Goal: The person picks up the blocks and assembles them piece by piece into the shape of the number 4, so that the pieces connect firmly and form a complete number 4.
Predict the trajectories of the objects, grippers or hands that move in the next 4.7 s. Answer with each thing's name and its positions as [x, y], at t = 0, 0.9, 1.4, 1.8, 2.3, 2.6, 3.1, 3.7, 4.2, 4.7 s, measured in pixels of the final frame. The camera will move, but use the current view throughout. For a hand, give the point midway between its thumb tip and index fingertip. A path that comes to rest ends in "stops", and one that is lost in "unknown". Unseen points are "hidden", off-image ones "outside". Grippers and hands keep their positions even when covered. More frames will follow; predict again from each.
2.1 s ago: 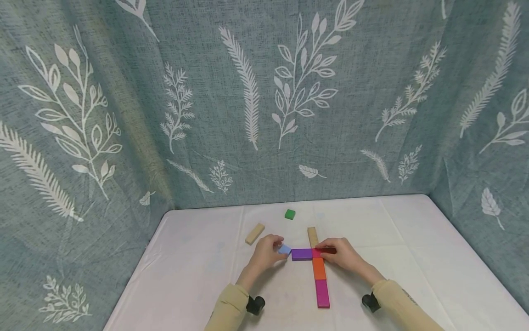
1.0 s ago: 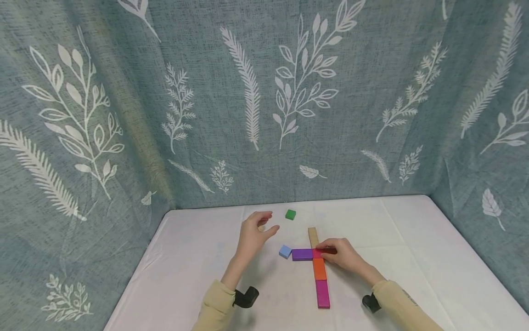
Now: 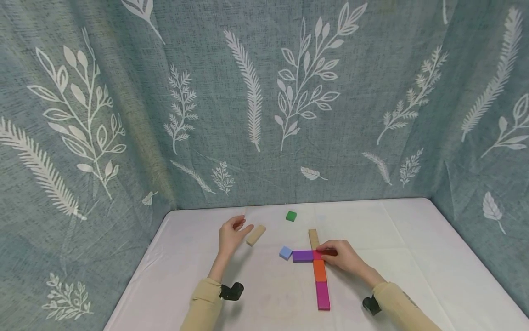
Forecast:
natural wood rectangular block: [255, 235] [256, 234] [257, 234] [256, 234] [256, 234] [257, 236] [266, 230] [280, 220] [285, 215] [293, 217]
left hand: [239, 219] [243, 235] [243, 236] [244, 235] [244, 236] [245, 237] [254, 231] [268, 221] [273, 217] [279, 218]

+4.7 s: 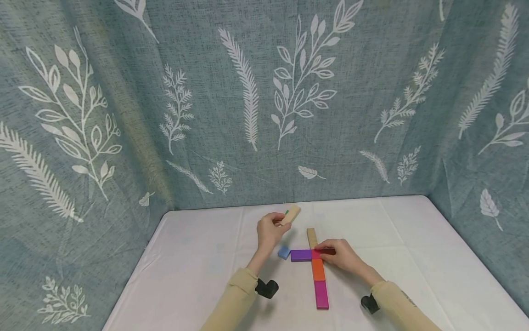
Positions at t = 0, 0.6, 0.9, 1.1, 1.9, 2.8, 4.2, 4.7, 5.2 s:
natural wood rectangular block: [290, 216] [292, 224] [292, 228] [292, 230] [292, 237] stops
left hand: [277, 218] [280, 226] [279, 229] [280, 232] [279, 238] [279, 241] [279, 240] [279, 240] [277, 230]

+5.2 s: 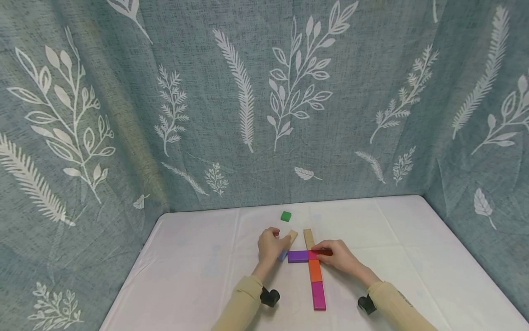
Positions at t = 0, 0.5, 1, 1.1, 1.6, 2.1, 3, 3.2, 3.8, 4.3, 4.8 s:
green square block: [286, 216] [286, 216] [286, 216] [286, 216] [286, 216] [286, 216] [286, 216] [286, 216] [287, 220] [288, 214] [289, 206]
left hand: [274, 232] [272, 219] [270, 208] [270, 207] [270, 206] [271, 208] [275, 213] [275, 214] [275, 217] [274, 212] [276, 203]

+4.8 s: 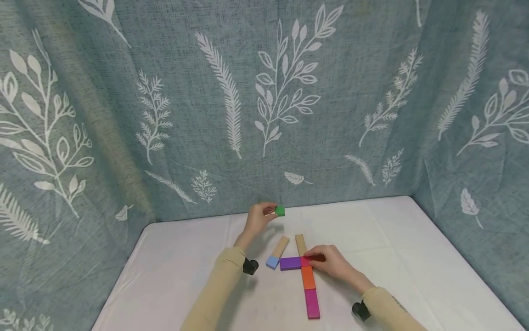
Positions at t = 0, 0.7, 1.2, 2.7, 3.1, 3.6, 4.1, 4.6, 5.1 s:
green square block: [280, 211] [286, 214] [287, 228] [288, 233] stops
left hand: [267, 209] [272, 211] [273, 223] [274, 229] [274, 229] [275, 229] [275, 229] [275, 228] [280, 228]

